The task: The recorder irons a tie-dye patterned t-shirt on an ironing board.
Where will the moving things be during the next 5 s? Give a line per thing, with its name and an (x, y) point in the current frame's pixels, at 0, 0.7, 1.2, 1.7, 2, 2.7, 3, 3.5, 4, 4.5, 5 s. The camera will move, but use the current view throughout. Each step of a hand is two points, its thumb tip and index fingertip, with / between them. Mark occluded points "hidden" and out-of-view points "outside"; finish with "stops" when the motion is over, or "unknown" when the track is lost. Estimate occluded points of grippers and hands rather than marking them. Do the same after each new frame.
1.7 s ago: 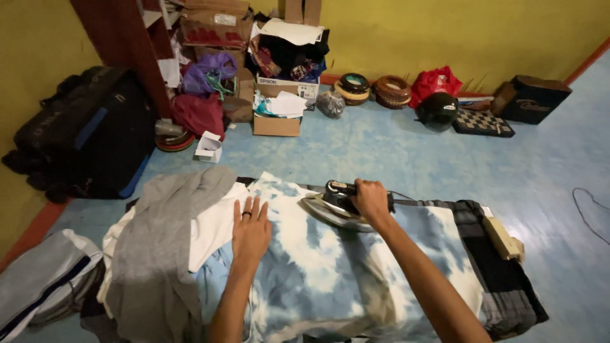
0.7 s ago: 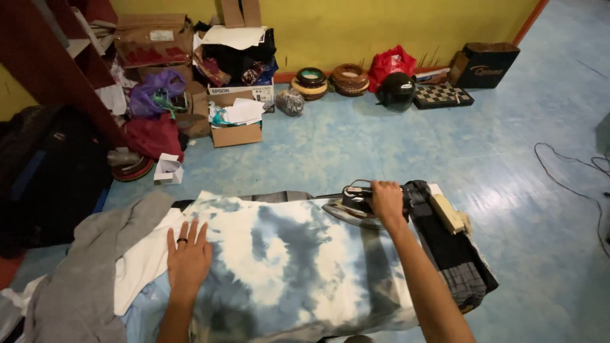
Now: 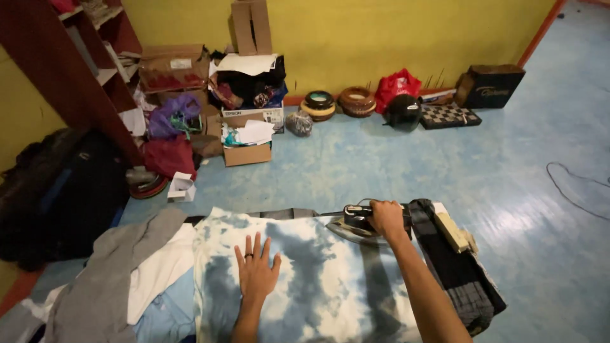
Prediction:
black clothes iron: (365, 223) (355, 238) (359, 237) (368, 235) (369, 243) (373, 242) (338, 254) (361, 242) (370, 237) (359, 233) (331, 231)
left hand: (279, 254)/(268, 236) (281, 254)/(271, 237) (280, 254)/(270, 236) (278, 255)/(268, 236) (271, 260)/(262, 240) (248, 266)/(242, 249) (244, 268)/(237, 251) (246, 269)/(240, 253) (245, 269)/(239, 252) stops
right hand: (373, 213)/(374, 207) (362, 229)/(361, 218) (367, 225)/(368, 221) (374, 226)/(375, 219) (377, 230)/(377, 223) (379, 233)/(378, 224) (346, 243)/(346, 233) (368, 235)/(371, 228) (372, 227)/(374, 217) (365, 220)/(367, 215) (337, 220)/(340, 212)

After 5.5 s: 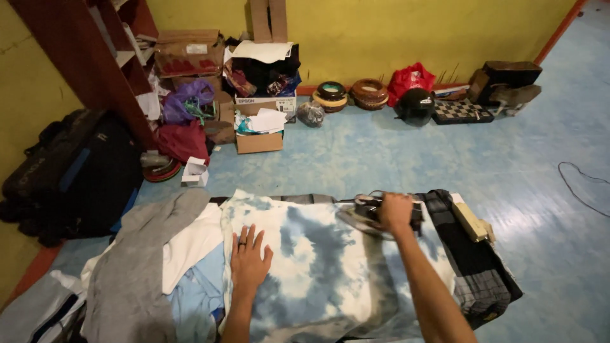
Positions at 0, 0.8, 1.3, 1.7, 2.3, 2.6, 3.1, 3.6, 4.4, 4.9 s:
black clothes iron: (377, 215) (365, 218) (382, 220) (365, 223) (369, 217) (384, 213) (366, 220) (341, 229) (369, 226) (363, 225)
right hand: (381, 205)/(384, 202) (368, 210)/(371, 202) (386, 211)/(387, 205) (373, 211)/(372, 206) (377, 205)/(377, 200) (391, 203)/(392, 199) (370, 212)/(370, 202) (346, 215)/(346, 209) (372, 214)/(374, 205) (371, 211)/(370, 205)

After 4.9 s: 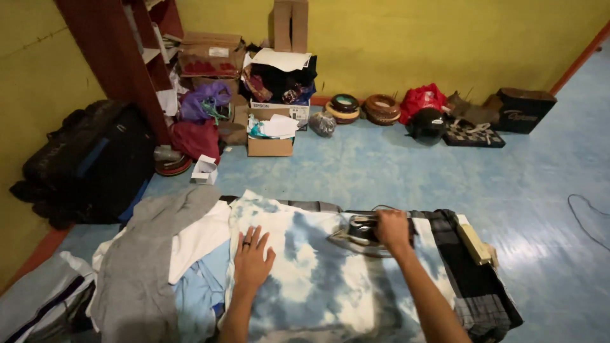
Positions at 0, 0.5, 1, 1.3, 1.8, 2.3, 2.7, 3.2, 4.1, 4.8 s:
black clothes iron: (370, 234) (362, 230) (381, 230) (374, 232) (381, 223) (381, 219) (383, 226) (386, 232) (383, 235) (360, 229)
right hand: (379, 222)/(379, 215) (372, 218)/(373, 214) (388, 220)/(389, 218) (382, 217)/(382, 213) (388, 211)/(389, 209) (389, 209)/(390, 209) (390, 213)/(391, 211) (395, 217)/(397, 215) (394, 220)/(395, 218) (367, 223)/(369, 210)

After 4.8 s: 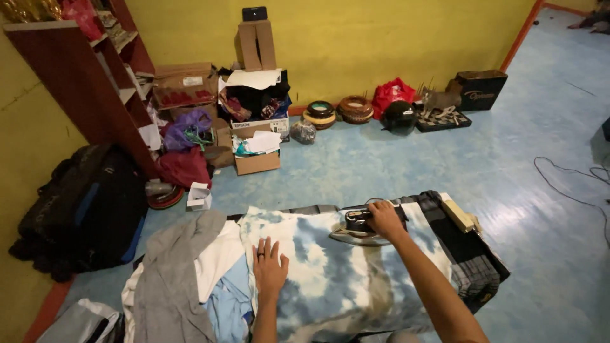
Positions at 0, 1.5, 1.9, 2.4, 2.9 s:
black clothes iron: (366, 226) (384, 227) stops
left hand: (282, 254)/(277, 241) (303, 268)/(290, 251) (305, 269)/(292, 252) (309, 273)/(296, 255) (310, 273)/(296, 255)
right hand: (371, 219)/(371, 206) (391, 215)/(392, 205) (394, 216)/(392, 206) (393, 217)/(394, 209) (390, 224)/(391, 210)

